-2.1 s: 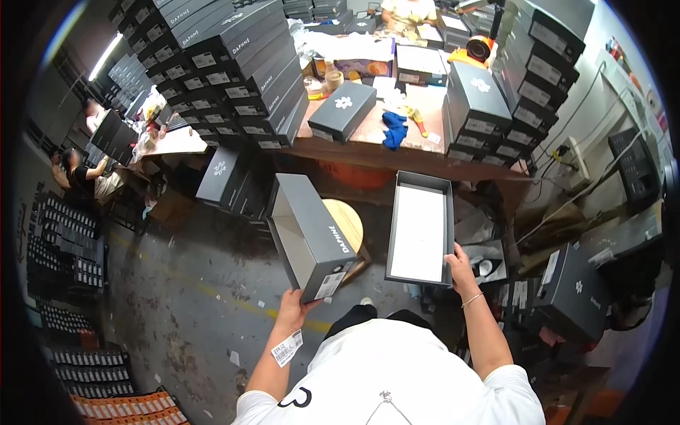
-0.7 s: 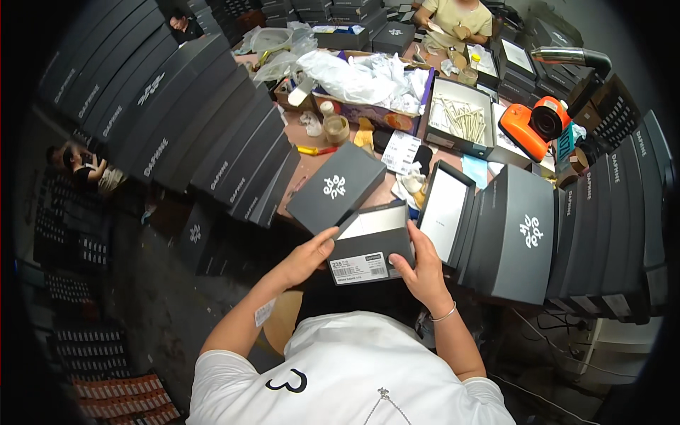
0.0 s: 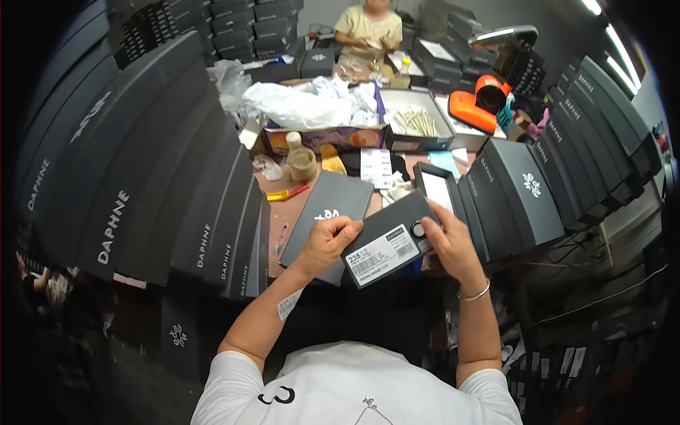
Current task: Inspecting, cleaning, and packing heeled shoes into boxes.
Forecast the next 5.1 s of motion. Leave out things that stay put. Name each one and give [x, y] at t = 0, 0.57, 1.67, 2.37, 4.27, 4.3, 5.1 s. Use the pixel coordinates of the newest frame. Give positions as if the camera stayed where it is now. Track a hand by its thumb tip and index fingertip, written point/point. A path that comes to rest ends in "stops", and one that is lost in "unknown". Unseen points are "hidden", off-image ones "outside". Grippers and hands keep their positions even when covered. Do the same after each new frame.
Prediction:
gray Daphne shoebox base: [389, 240] [391, 239] [377, 255] stops
white barcode sticker: [289, 304] [296, 289] [292, 326] [324, 182] [379, 284] stops
left hand: [360, 222]/[357, 239] [358, 217]/[360, 234] [360, 231]/[367, 242] [313, 221]/[297, 194] [355, 314]/[350, 256] [354, 312]/[350, 257] [353, 292]/[352, 260]
right hand: [425, 219]/[424, 202] [332, 295]/[312, 260] [310, 340]/[300, 335] [329, 177]/[324, 160] [389, 265]/[398, 263] stops

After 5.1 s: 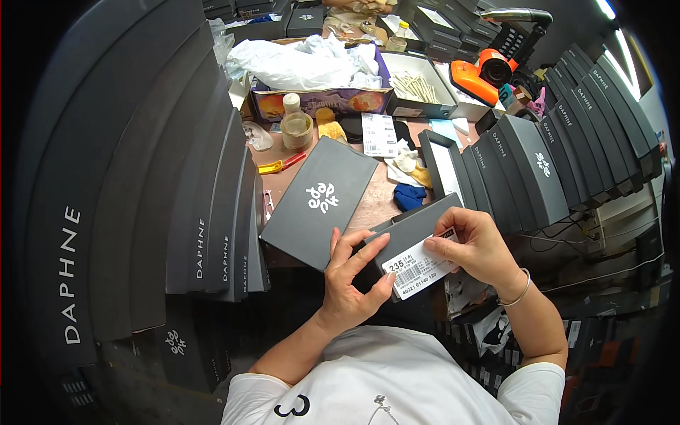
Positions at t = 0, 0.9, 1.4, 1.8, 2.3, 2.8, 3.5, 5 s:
gray Daphne shoebox base: [414, 236] [414, 235] [413, 234] [412, 233] [412, 233] [411, 230] [412, 238] [437, 225]
right hand: [427, 244]/[437, 241] [426, 241]/[435, 239] [425, 242]/[435, 239] [425, 242]/[433, 239] [425, 244]/[433, 241] [422, 245]/[435, 238] [431, 264]/[451, 206] [466, 283]/[466, 244]

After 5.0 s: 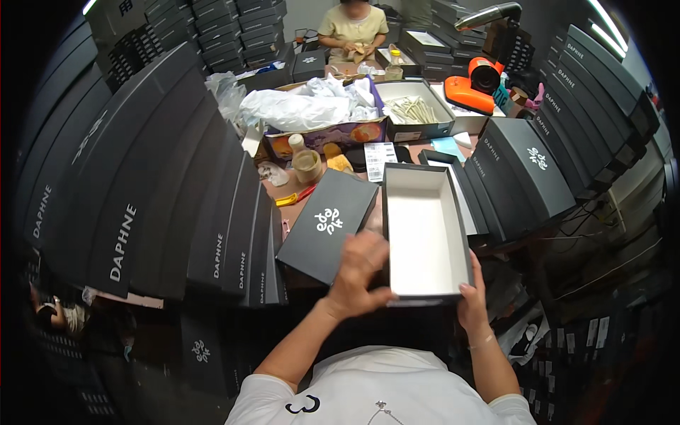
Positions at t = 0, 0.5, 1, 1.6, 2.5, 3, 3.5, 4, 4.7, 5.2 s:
gray Daphne shoebox base: [425, 234] [389, 209] stops
gray shoebox lid with white logo: [328, 222] [333, 242] [326, 229] [261, 209] [262, 220] [269, 229] [269, 245] [294, 247] [306, 230] [292, 274]
gray shoebox base: hidden hidden [328, 242] [328, 242] [328, 242] [328, 242] [328, 242] [328, 242] [340, 238] [349, 236]
shoes wrapped in white tissue: hidden hidden hidden [327, 238] [392, 214] [393, 207] stops
white paper tag: hidden hidden hidden hidden [315, 233] [309, 236] [307, 232] [344, 223] [406, 206] [406, 206]
left hand: [386, 287]/[375, 253] [322, 262]/[302, 257] [293, 252]/[305, 252] [263, 252]/[295, 236] [265, 264]/[300, 249] [267, 274]/[304, 259] [268, 285]/[307, 272] [277, 288]/[303, 277] [292, 279]/[289, 260] [270, 328]/[267, 303]
right hand: [461, 287]/[463, 250] [421, 243]/[427, 216] [376, 243]/[371, 230] [328, 277]/[330, 250] [394, 221]/[396, 205] [318, 248]/[319, 224] [315, 236]/[310, 226] [313, 248]/[310, 232] [375, 256]/[371, 245] [356, 295]/[354, 290]

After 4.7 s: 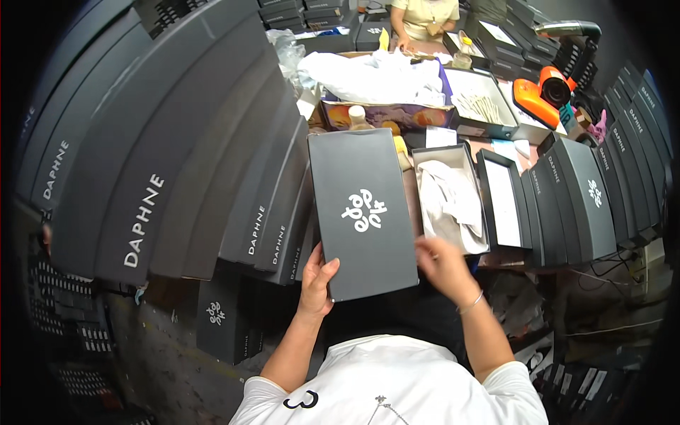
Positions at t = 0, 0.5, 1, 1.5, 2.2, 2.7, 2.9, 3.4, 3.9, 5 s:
gray Daphne shoebox base: [450, 200] [450, 200] [450, 200] [450, 200] [450, 200] [450, 200] [450, 200] [450, 200] [439, 205] [401, 215]
gray Daphne shoebox lid: [503, 202] [503, 202] [503, 202] [503, 202] [503, 202] [503, 202] [503, 202] [503, 202] [503, 202] [417, 210]
gray shoebox lid with white logo: [362, 212] [344, 294] [381, 246] [365, 238] [374, 295] [553, 133] [534, 43] [425, 34] outside outside
gray shoebox base: [391, 225] [400, 224] [382, 257] [380, 259] [368, 250] [432, 155] [452, 112] [400, 55] [414, 45] [414, 45]
left hand: [335, 261]/[334, 238] [301, 308]/[302, 280] [352, 251]/[339, 241] [347, 269]/[350, 266] [321, 301]/[368, 301] [336, 201]/[388, 191] [386, 97]/[409, 103] [378, 40]/[374, 50] [411, 236]/[405, 223] [376, 223]/[367, 210]
right hand: [423, 252]/[422, 240] [392, 286]/[390, 280] [408, 274]/[421, 244] [405, 284]/[410, 265] [451, 293]/[441, 264] [433, 312]/[434, 296] [432, 312]/[438, 297] [434, 310]/[441, 300] [502, 262]/[509, 250] [447, 233]/[444, 223]

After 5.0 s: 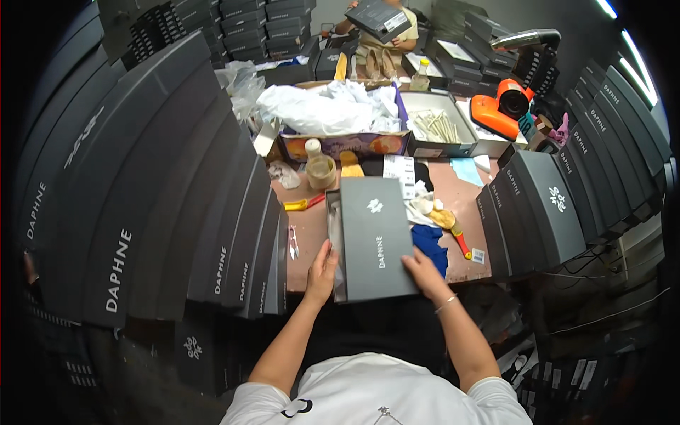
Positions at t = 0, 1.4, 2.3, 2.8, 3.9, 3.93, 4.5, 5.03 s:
gray Daphne shoebox base: [361, 244] [375, 281] hidden hidden hidden hidden hidden hidden
gray Daphne shoebox lid: [377, 238] [370, 257] hidden hidden hidden hidden hidden hidden
gray shoebox lid with white logo: [85, 138] [85, 138] [85, 138] [85, 138] [85, 138] [85, 138] [405, 82] [359, 264]
gray shoebox base: [127, 228] [127, 228] [127, 228] [127, 228] [127, 228] [127, 228] [351, 231] [378, 274]
left hand: [337, 255]/[328, 242] [343, 278]/[360, 278] [548, 260]/[553, 206] [648, 167]/[627, 114] [410, 324]/[410, 286] [403, 326]/[402, 288] [309, 280]/[333, 252] [328, 272]/[332, 272]
right hand: [407, 258]/[405, 247] [430, 303]/[434, 271] unknown

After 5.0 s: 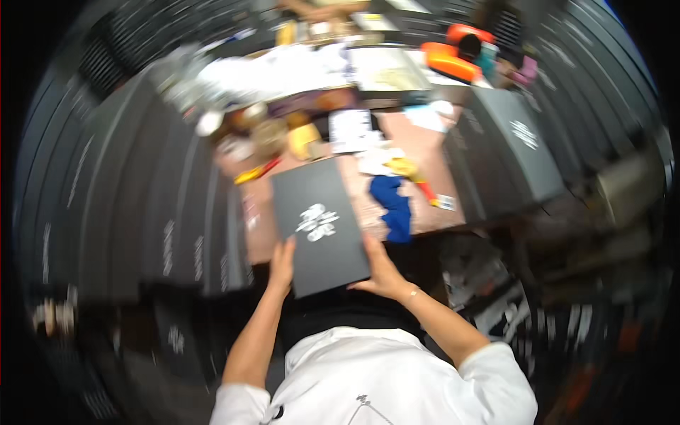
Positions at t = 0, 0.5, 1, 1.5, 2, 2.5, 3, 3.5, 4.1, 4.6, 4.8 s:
gray shoebox lid with white logo: [318, 224] [322, 213] [342, 205] [341, 197] [338, 195] [337, 192] [338, 197] [331, 175] [259, 194] [289, 196] [295, 189]
gray shoebox base: [328, 206] [349, 233] [361, 247] [354, 234] [351, 228] [346, 225] [348, 227] [348, 203] [335, 231] [349, 232] [344, 232]
left hand: [288, 238]/[295, 238] [296, 224]/[304, 224] [328, 256]/[316, 245] [323, 260]/[314, 245] [322, 255]/[315, 239] [334, 256]/[315, 239] [332, 266]/[314, 250] [316, 227]/[302, 220] [279, 239]/[254, 224] [299, 245]/[298, 242] [319, 239]/[317, 239]
right hand: [353, 286]/[365, 235] [355, 251]/[371, 225] [376, 237]/[381, 217] [369, 240]/[385, 211] [364, 251]/[360, 225] [361, 246]/[361, 214] [377, 230]/[392, 208] [391, 192]/[386, 190] [299, 267]/[290, 235] [319, 289]/[316, 284] [327, 292]/[326, 283]

